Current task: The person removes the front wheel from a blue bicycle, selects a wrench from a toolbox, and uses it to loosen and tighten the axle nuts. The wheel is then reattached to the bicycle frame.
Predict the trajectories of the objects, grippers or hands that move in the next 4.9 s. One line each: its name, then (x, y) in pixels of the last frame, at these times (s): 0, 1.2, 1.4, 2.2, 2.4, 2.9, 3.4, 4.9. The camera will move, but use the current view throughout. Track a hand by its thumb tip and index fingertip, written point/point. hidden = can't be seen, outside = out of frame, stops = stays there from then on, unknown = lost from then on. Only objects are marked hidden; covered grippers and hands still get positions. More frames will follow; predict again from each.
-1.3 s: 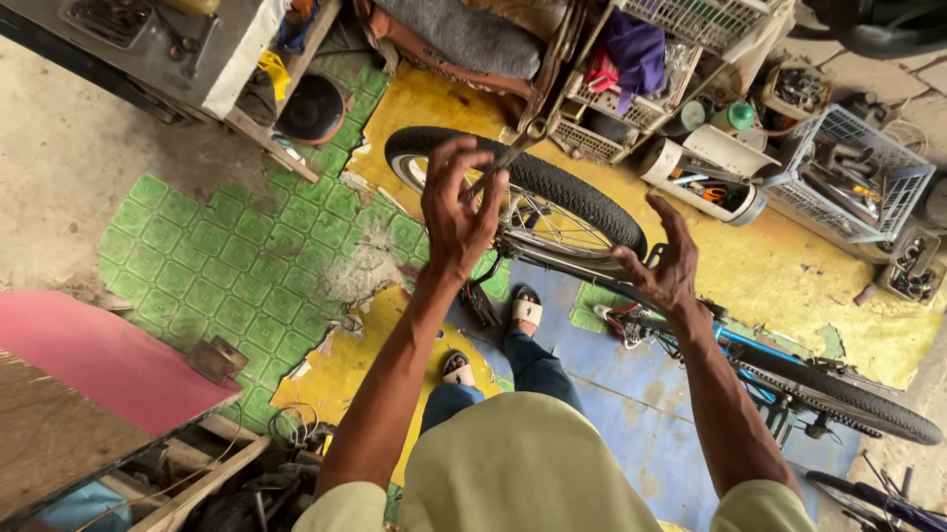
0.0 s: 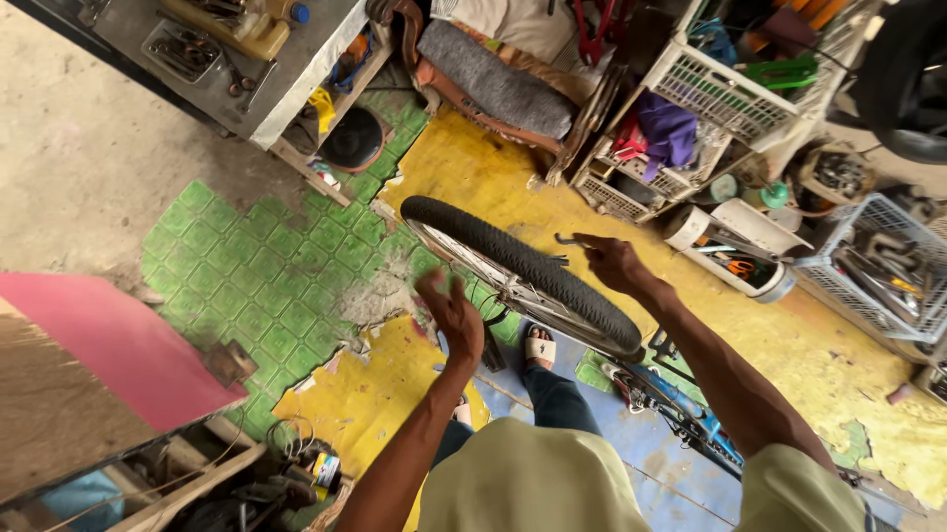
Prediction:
metal wrench: (577, 241) (549, 259) (567, 232) (575, 253) (570, 257) (573, 244) (636, 197) hidden
left hand: (457, 273)/(442, 268) (515, 280)/(489, 269) (507, 292)/(483, 284) (495, 303)/(495, 304) (494, 305)/(494, 308) (503, 296)/(495, 297) (508, 292)/(500, 284) (493, 282)/(503, 287)
right hand: (591, 254)/(576, 235) (558, 258)/(551, 264) (564, 232)/(558, 241) (598, 261)/(587, 254) (595, 264)/(582, 256) (605, 256)/(603, 259) (630, 226)/(620, 227) (545, 231)/(544, 228)

